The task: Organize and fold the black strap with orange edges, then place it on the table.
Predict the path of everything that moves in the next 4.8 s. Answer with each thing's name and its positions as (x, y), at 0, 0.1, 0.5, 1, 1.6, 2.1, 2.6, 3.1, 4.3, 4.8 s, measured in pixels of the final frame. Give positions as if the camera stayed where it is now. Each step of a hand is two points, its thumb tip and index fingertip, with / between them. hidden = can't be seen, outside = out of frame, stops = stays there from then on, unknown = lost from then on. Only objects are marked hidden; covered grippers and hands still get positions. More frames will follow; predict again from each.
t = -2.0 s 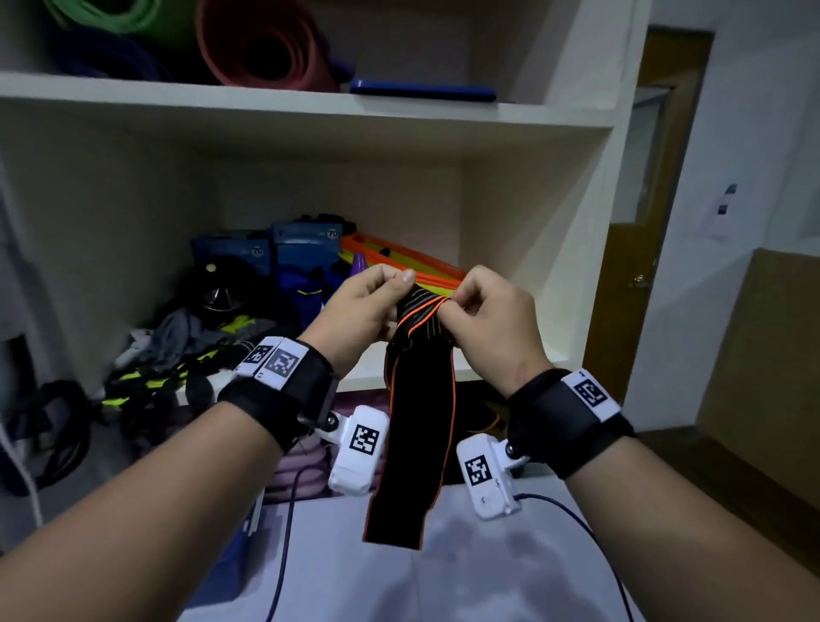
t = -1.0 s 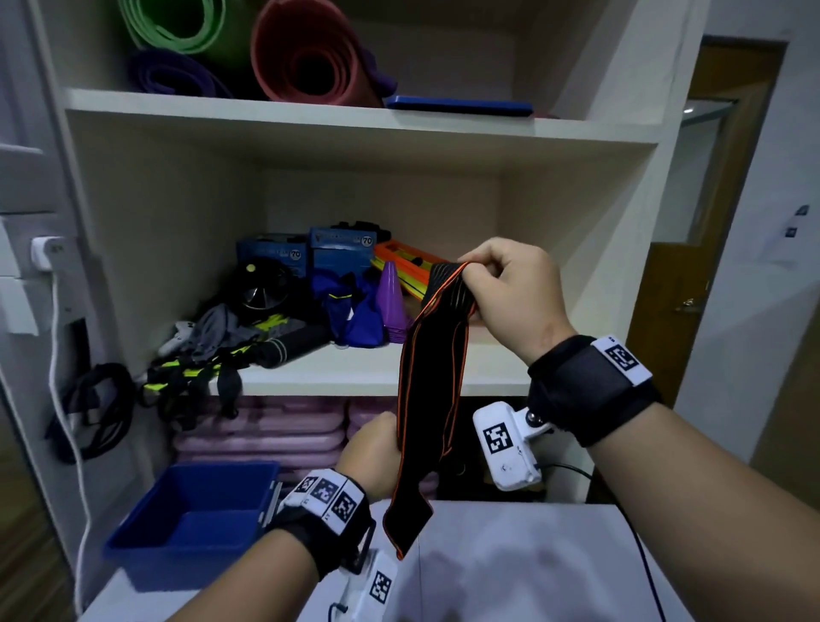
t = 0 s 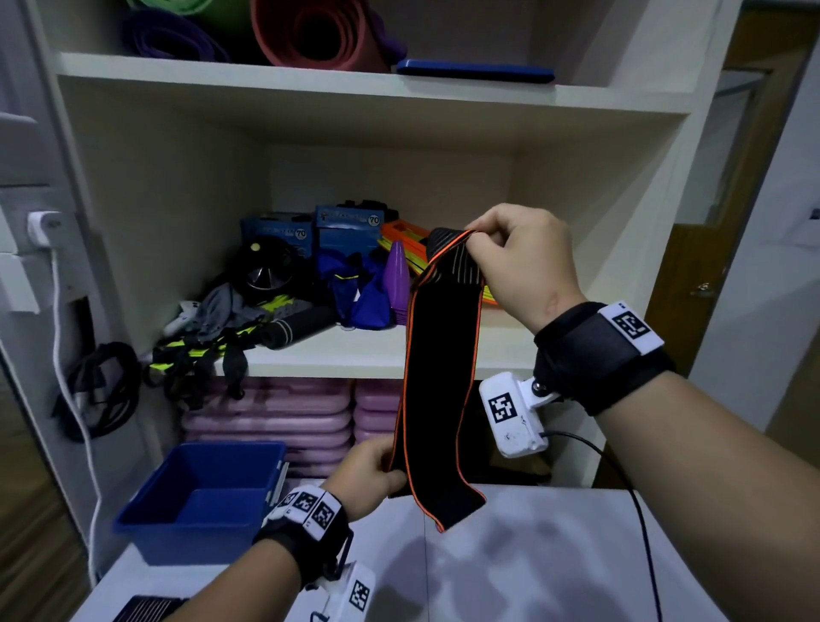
black strap with orange edges: (438, 378) (442, 379) (443, 391) (422, 397) (414, 407) (425, 382) (405, 489) (402, 619) (401, 617) (400, 603)
left hand: (399, 480)/(417, 469) (401, 485)/(413, 475) (441, 304)/(417, 251) (420, 287)/(431, 248) (412, 288)/(426, 263) (422, 341)/(453, 323) (409, 549)/(433, 536) outside outside outside
right hand: (478, 236)/(465, 240) (472, 240)/(461, 245) (468, 259)/(459, 261) (446, 287)/(457, 288) (425, 277)/(425, 282) (451, 257)/(449, 263) (420, 374)/(423, 379) (418, 506)/(417, 510) outside outside

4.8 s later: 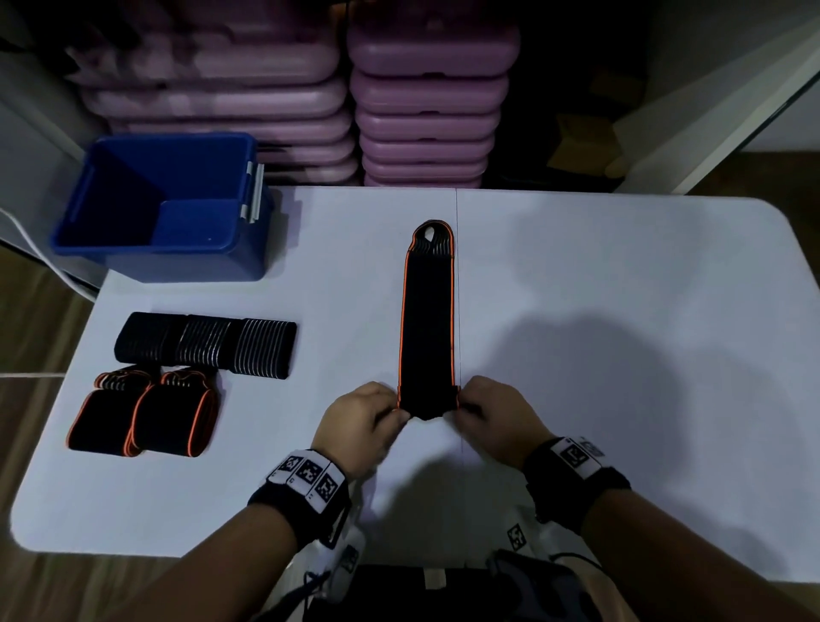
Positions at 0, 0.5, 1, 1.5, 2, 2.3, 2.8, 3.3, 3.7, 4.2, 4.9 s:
black strap with orange edges: (428, 323) (427, 319) (424, 315) (431, 325) (431, 331) (430, 329) (434, 337) (438, 346) (439, 342) (439, 339) (448, 345)
left hand: (406, 413)/(399, 419) (402, 383)/(397, 394) (402, 394)/(418, 370) (412, 405)/(418, 379) (408, 383)/(404, 399) (412, 371)/(397, 390) (420, 410)/(419, 363) (408, 388)/(408, 392) (413, 367)/(401, 388) (419, 398)/(422, 352) (422, 347)/(425, 348)
right hand: (450, 409)/(462, 419) (445, 383)/(469, 413) (447, 387)/(443, 371) (455, 403)/(438, 383) (447, 390)/(465, 396) (446, 380)/(471, 374) (444, 416)/(441, 367) (442, 399)/(444, 390) (444, 383)/(468, 367) (446, 410)/(440, 361) (465, 341)/(470, 365)

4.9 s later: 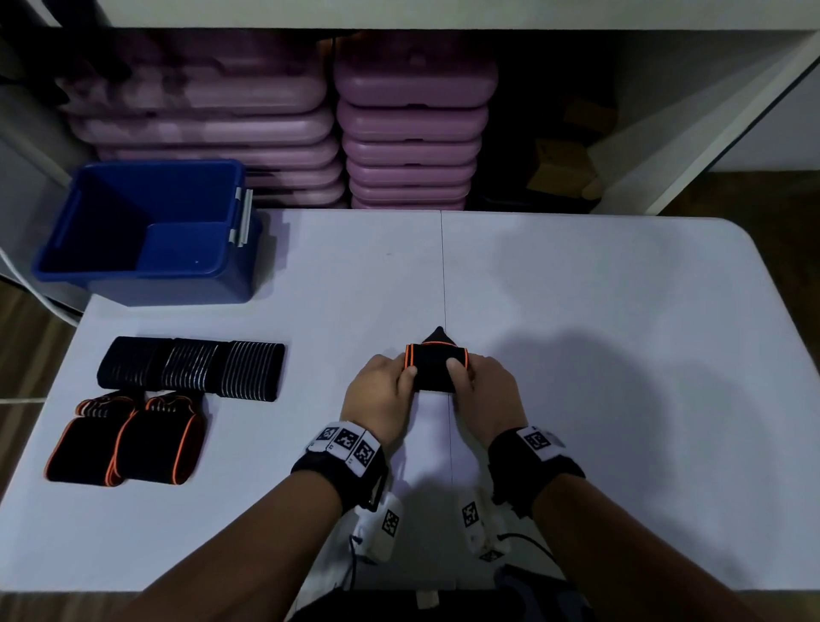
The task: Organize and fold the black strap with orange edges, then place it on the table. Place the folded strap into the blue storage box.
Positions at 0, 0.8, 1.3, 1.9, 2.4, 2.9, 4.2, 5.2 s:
black strap with orange edges: (436, 364) (427, 369) (286, 437) (202, 446) (193, 450) (186, 449) stops
blue storage box: (151, 232) (151, 232) (151, 232) (151, 232) (151, 232) (151, 232) (411, 314) (454, 375)
left hand: (410, 366)/(413, 368) (412, 370)/(406, 369) (262, 435)/(260, 414) (165, 464)/(147, 436) (185, 465)/(161, 433) (97, 356)/(84, 339) (313, 372)/(312, 360) (282, 422)/(278, 406)
right hand: (452, 359)/(457, 383) (438, 384)/(446, 392) (310, 442)/(321, 437) (232, 436)/(268, 430) (226, 454)/(264, 437) (214, 328)/(245, 345) (504, 361)/(492, 384) (543, 412)/(546, 413)

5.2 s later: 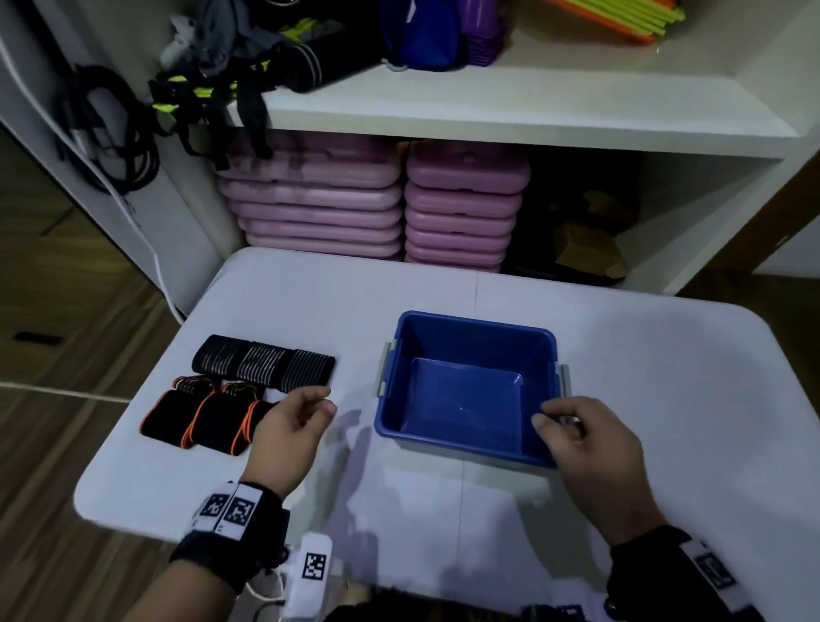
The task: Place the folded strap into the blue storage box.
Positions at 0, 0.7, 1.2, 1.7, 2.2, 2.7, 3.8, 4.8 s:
black strap with gray stripes: (307, 371) (301, 374) (286, 354) (346, 302) (450, 361) (426, 375) hidden (426, 372)
black strap with gray stripes: (263, 364) (263, 364) (263, 364) (263, 364) (263, 364) (263, 364) (259, 360) (468, 324)
left hand: (330, 405)/(329, 393) (269, 396)/(273, 398) (281, 372)/(275, 392) (337, 303)/(345, 305) (389, 365)/(393, 338) (388, 364)/(395, 335) (235, 379)/(242, 376) (420, 331)/(416, 320)
right hand: (538, 417)/(539, 417) (309, 361)/(319, 357) (300, 345)/(308, 343) (362, 289)/(365, 299) (459, 355)/(464, 366) (434, 377)/(452, 386) (262, 360)/(275, 357) (484, 317)/(480, 324)

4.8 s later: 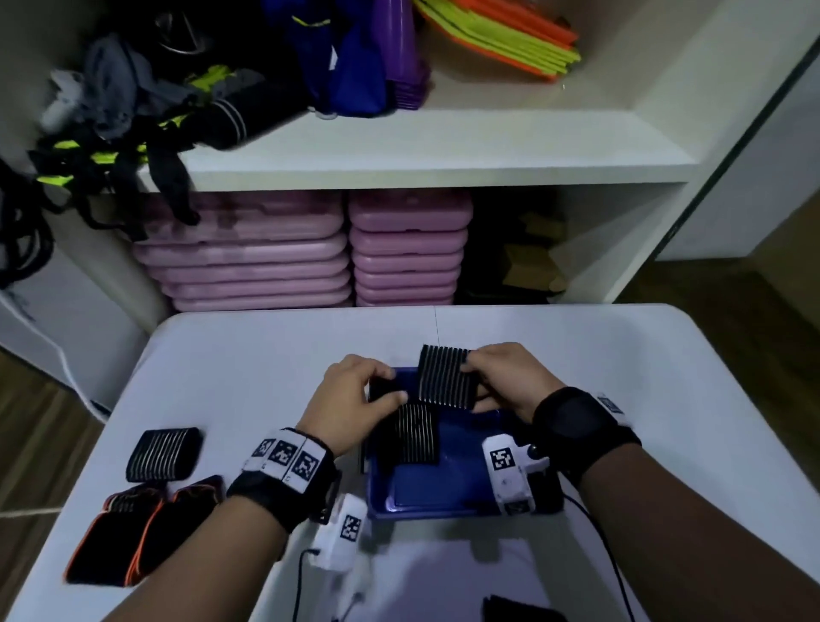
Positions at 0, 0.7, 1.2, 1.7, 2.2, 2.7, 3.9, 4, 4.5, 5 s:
black strap with gray stripes: (447, 377) (458, 427) hidden hidden hidden hidden (463, 422) stops
black strap with gray stripes: (164, 454) (164, 454) (164, 454) (168, 453) (163, 432) (313, 340) hidden hidden hidden hidden
left hand: (400, 395)/(393, 382) (377, 410)/(376, 381) (287, 406)/(289, 387) (156, 450)/(142, 441) (171, 427)/(154, 434) (309, 345)/(315, 336) (442, 409)/(447, 415) (440, 410)/(444, 418) (435, 419)/(439, 428) (439, 410)/(451, 401)
right hand: (463, 368)/(460, 376) (473, 406)/(475, 413) (424, 380)/(437, 395) (184, 454)/(213, 460) (173, 426)/(180, 431) (351, 340)/(346, 379) (491, 388)/(495, 384) (494, 384)/(496, 384) (495, 380)/(495, 384) (500, 388)/(502, 389)

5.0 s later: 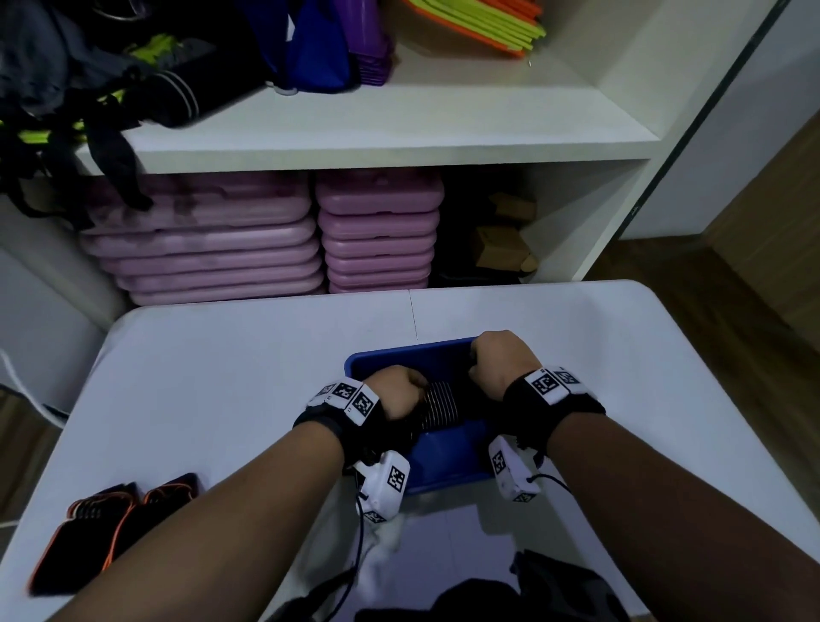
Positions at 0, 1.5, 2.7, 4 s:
black strap with orange edges: hidden (268, 456) (404, 467) hidden
black strap with orange edges: (156, 509) (156, 509) (156, 509) (207, 478)
left hand: (417, 392)/(429, 383) (258, 470)/(268, 457) (360, 465)/(352, 440) (204, 503)/(213, 507)
right hand: (476, 367)/(478, 369) (260, 455)/(259, 448) (399, 469)/(397, 448) (210, 470)/(219, 454)

